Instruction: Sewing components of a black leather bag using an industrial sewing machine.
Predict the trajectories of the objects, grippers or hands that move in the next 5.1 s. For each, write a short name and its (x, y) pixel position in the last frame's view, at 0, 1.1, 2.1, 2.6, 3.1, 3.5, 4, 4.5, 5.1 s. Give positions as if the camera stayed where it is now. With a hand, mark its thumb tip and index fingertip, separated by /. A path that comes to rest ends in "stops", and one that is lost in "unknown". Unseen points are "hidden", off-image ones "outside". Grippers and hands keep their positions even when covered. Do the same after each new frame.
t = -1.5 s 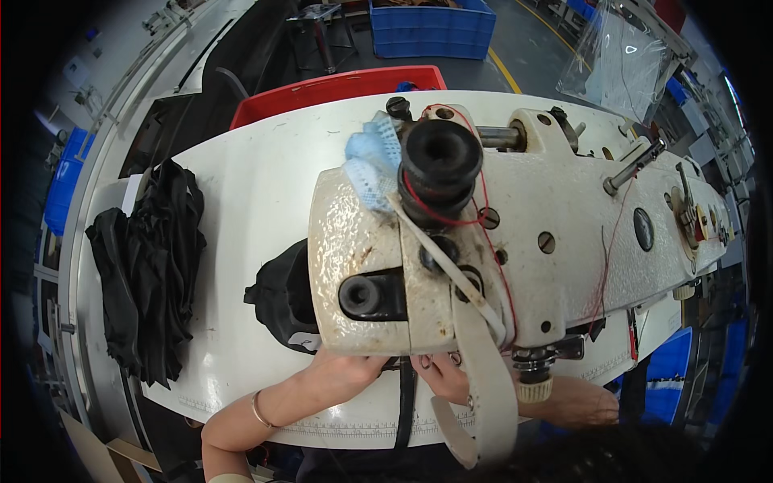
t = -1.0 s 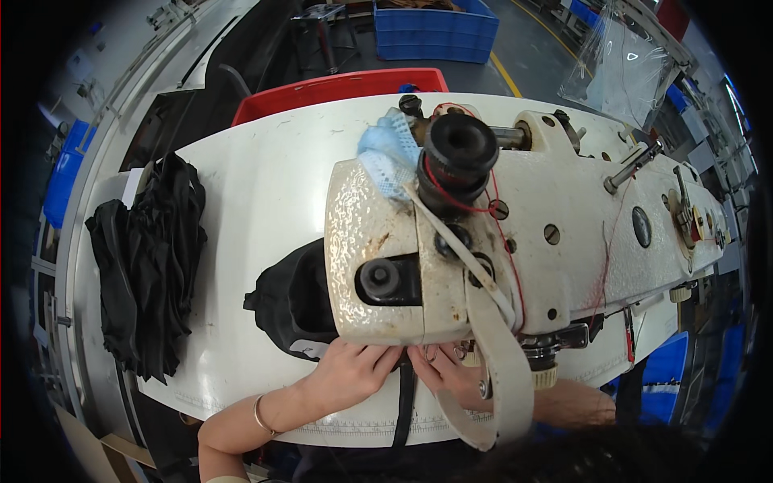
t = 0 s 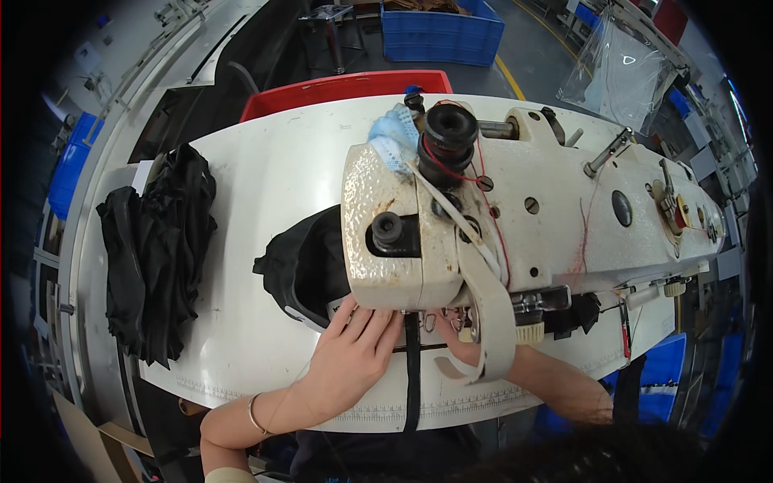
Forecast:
black fabric bag piece with label: (308, 268) (301, 320) (302, 271) (345, 270) (355, 332) (318, 280) (359, 335) stops
long black tape strip: (413, 374) (410, 392) (414, 376) (421, 368) (426, 350) (416, 355) stops
left hand: (382, 343)/(396, 311) (384, 368)/(401, 343) (383, 317)/(393, 302) (349, 305)/(335, 306) (363, 413)/(372, 399) (287, 241)/(295, 241) (384, 421)/(397, 406) (368, 422)/(383, 409) (388, 423)/(403, 406)
right hand: (446, 331)/(429, 306) (435, 380)/(432, 365) (436, 342)/(416, 329) (415, 422)/(404, 403) (438, 424)/(436, 396) (434, 440)/(419, 420) (435, 434)/(426, 419) (432, 444)/(422, 424) (426, 444)/(420, 422)

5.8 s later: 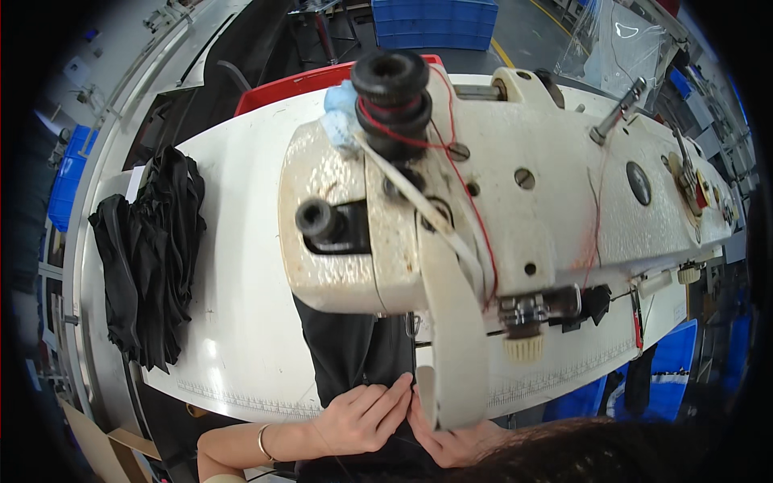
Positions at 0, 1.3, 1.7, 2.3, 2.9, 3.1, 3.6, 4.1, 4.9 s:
black fabric bag piece with label: (356, 348) (285, 170) (291, 188) (294, 187) (283, 339) (269, 325) (252, 345) (252, 331) (272, 271)
long black tape strip: (412, 350) (407, 359) (413, 354) (462, 422) (434, 413) (425, 410) (382, 383) (383, 371) (398, 381)
left hand: (384, 412)/(399, 393) (366, 346)/(389, 327) (366, 346)/(390, 319) (364, 316)/(386, 291) (354, 357)/(372, 335) (331, 340)/(334, 327) (349, 339)/(331, 289) (360, 337)/(365, 317) (389, 270)/(394, 238)
right hand: (429, 441)/(422, 409) (429, 365)/(416, 346) (435, 336)/(434, 321) (431, 316)/(414, 297) (397, 437)/(372, 422) (379, 376)/(389, 375) (362, 322)/(353, 315) (403, 387)/(381, 376) (423, 332)/(406, 305)

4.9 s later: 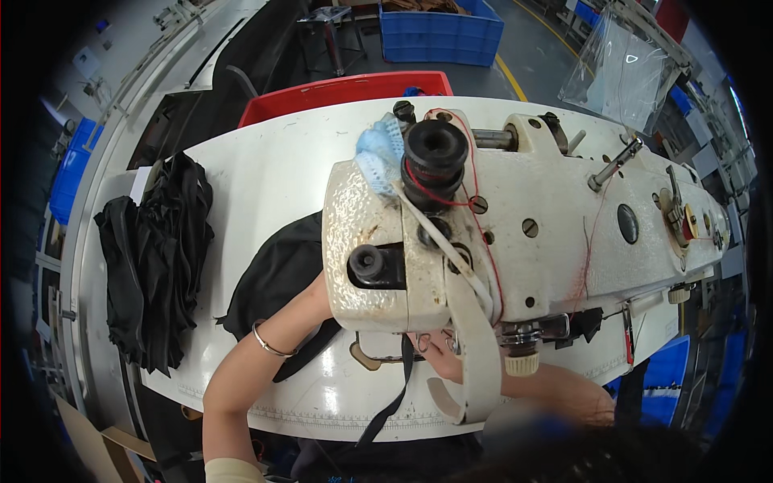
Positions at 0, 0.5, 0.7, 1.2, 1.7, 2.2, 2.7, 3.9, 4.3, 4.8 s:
black fabric bag piece with label: (280, 284) (294, 291) (283, 311) (299, 302) (308, 324) (273, 304) (288, 300) (271, 305) (264, 305) (262, 307)
long black tape strip: (399, 392) (410, 354) (404, 361) (406, 406) (406, 406) (406, 406) (406, 406) (403, 396) (399, 399) hidden
left hand: (393, 287)/(399, 256) (302, 371)/(301, 351) (269, 376)/(277, 361) (253, 362)/(282, 346) (278, 289)/(277, 279) (318, 341)/(314, 332) (315, 337)/(310, 325) (359, 346)/(378, 320) (361, 355)/(382, 330) (365, 357)/(380, 334)
right hand: (424, 347)/(408, 320) (423, 435)/(397, 420) (418, 454)/(392, 439) (337, 335)/(334, 303) (359, 334)/(358, 325) (326, 291)/(322, 287) (346, 330)/(346, 320) (414, 370)/(410, 356) (418, 367)/(418, 359) (411, 373)/(412, 363)

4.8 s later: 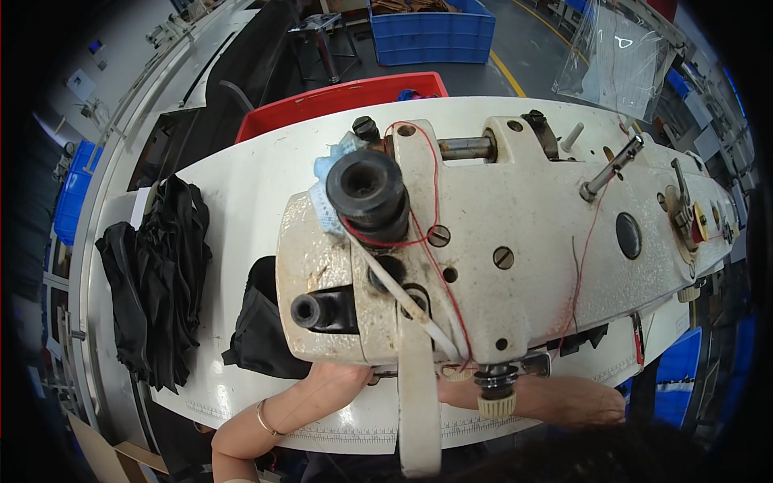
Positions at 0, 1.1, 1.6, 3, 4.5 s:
black fabric bag piece with label: (262, 322) (277, 335) (281, 302) (284, 299) (278, 354)
long black tape strip: hidden (403, 411) (405, 402) (400, 396) (404, 410)
left hand: (368, 367)/(381, 345) (378, 370)/(391, 352) (375, 349)/(394, 330) (379, 340)/(397, 317) (383, 381)/(399, 360)
right hand: (414, 383)/(415, 373) (436, 366)/(411, 360) (425, 364)/(414, 342) (432, 358)/(416, 344) (435, 396)/(429, 390)

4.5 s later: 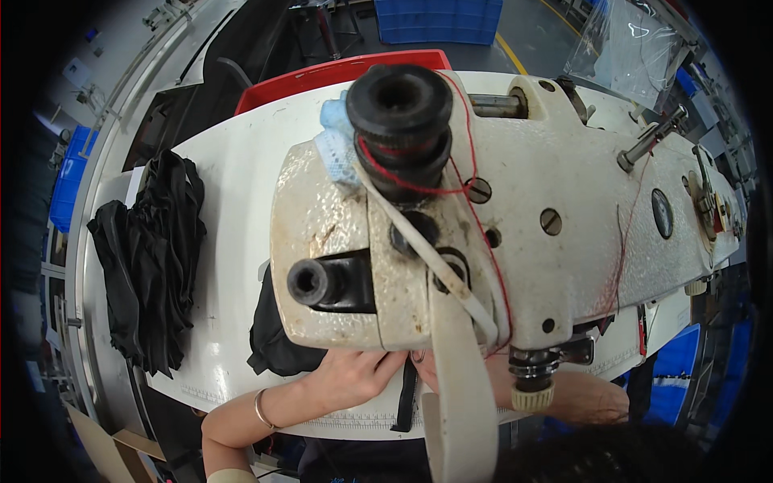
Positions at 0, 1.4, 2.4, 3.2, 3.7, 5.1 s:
black fabric bag piece with label: (275, 336) (354, 361) (356, 350) (295, 264) hidden (299, 227)
long black tape strip: (407, 396) (412, 362) (419, 358) hidden hidden hidden
left hand: (385, 365)/(403, 343) (336, 403)/(350, 393) (396, 429)/(407, 411) (371, 336)/(385, 315) (379, 360)/(398, 340) (385, 331)/(396, 312)
right hand: (438, 382)/(433, 375) (439, 427)/(427, 417) (445, 432)/(432, 414) (435, 352)/(424, 341) (446, 351)/(436, 339) (441, 342)/(431, 331)

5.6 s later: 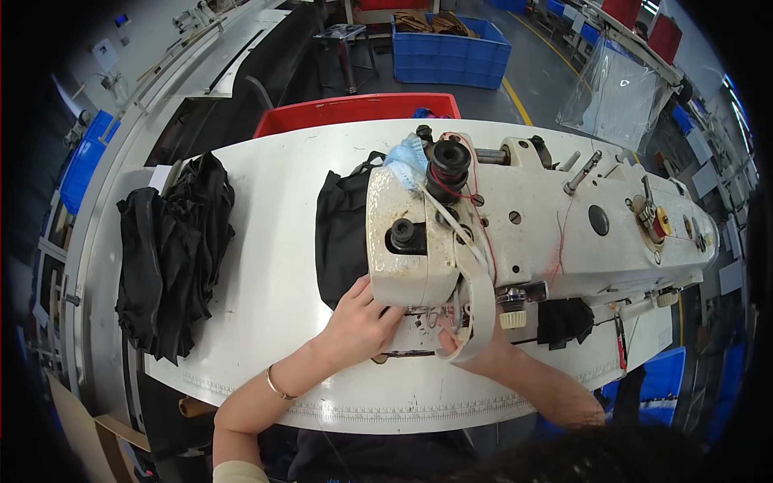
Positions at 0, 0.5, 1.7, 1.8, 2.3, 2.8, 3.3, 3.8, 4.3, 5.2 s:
black fabric bag piece with label: (344, 235) (326, 249) (579, 412) (581, 403) hidden hidden hidden hidden hidden hidden
black fabric bag piece with label: hidden hidden hidden hidden (81, 353) (113, 284) (135, 189) (281, 362) (298, 373) (366, 344)
left hand: (390, 319)/(402, 303) (355, 330)/(361, 320) (435, 477)/(438, 478) (472, 482)/outside outside (113, 292)/(103, 266) (146, 271)/(140, 257) (369, 352)/(360, 338) (297, 333)/(295, 316) (416, 242)/(416, 228)
right hand: (446, 332)/(436, 316) (432, 359)/(424, 343) (559, 399)/(568, 393) (564, 400)/(569, 397) (451, 428)/(447, 411) (156, 261)/(162, 272) (198, 276)/(213, 255) (317, 442)/(302, 419) (351, 350)/(330, 328) (409, 383)/(394, 358)

